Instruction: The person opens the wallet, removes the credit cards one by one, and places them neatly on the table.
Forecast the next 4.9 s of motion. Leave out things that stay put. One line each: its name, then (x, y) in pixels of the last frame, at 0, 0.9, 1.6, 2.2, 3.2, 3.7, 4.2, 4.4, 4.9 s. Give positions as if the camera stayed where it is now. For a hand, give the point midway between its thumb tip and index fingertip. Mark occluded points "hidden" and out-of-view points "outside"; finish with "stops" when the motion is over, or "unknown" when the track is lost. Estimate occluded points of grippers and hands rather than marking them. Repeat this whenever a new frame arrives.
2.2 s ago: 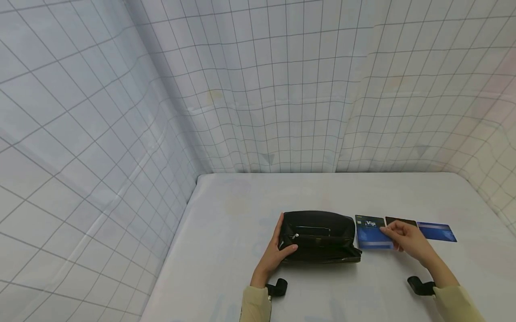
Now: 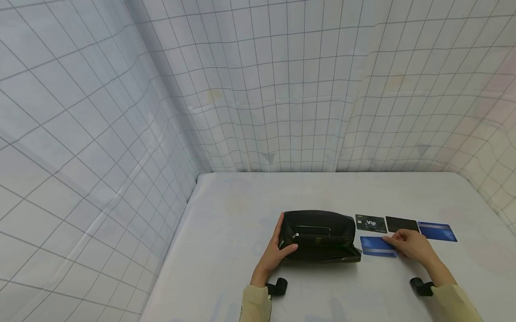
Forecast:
right hand: (380, 241) (381, 242) (381, 242) (382, 242) (353, 223) (323, 235) (313, 233) stops

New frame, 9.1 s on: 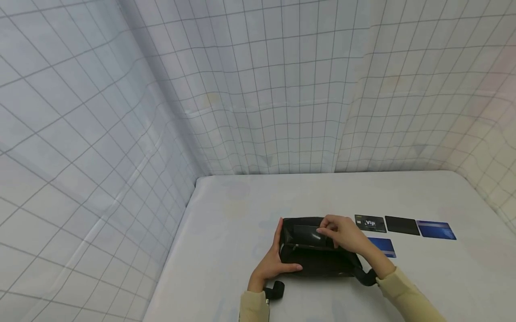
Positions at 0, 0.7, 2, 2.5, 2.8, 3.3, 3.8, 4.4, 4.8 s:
plain black card: (308, 234) (316, 237) (360, 225) (386, 233) (396, 239) (409, 245) (412, 247) stops
right hand: (310, 231) (315, 234) (362, 219) (389, 228) (397, 232) (409, 238) (413, 241) (416, 244) (418, 245)

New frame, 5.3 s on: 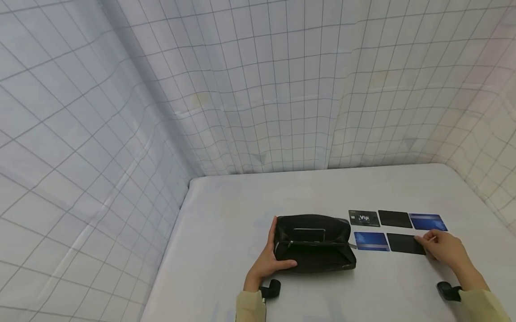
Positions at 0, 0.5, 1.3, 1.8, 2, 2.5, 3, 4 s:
right hand: (411, 240) (412, 238) (338, 224) (309, 231) (307, 231) (309, 232) (312, 234) (314, 236)

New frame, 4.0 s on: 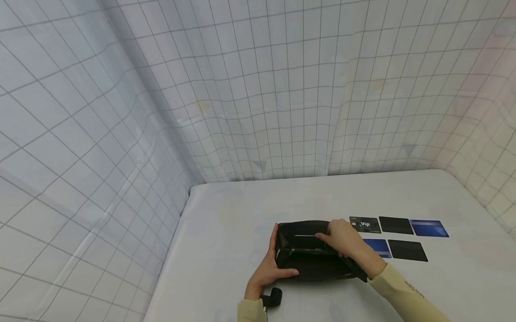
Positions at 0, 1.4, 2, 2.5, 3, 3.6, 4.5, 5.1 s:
right hand: (315, 242) (305, 240) (304, 241) (302, 242) (300, 239) (301, 237) stops

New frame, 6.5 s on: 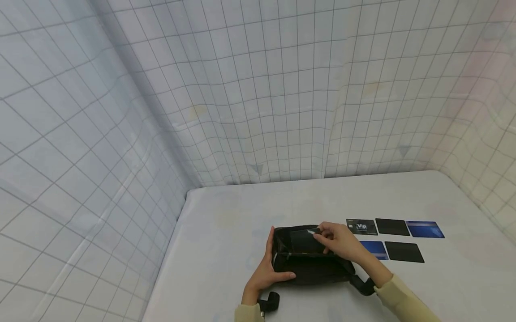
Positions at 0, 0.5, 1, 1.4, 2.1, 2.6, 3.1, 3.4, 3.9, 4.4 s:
plain black card: (308, 241) (316, 238) (334, 230) (355, 224) (401, 230) (431, 243) (437, 251) stops
right hand: (308, 238) (315, 231) (336, 222) (359, 221) (405, 231) (435, 243) (443, 249) (444, 251) stops

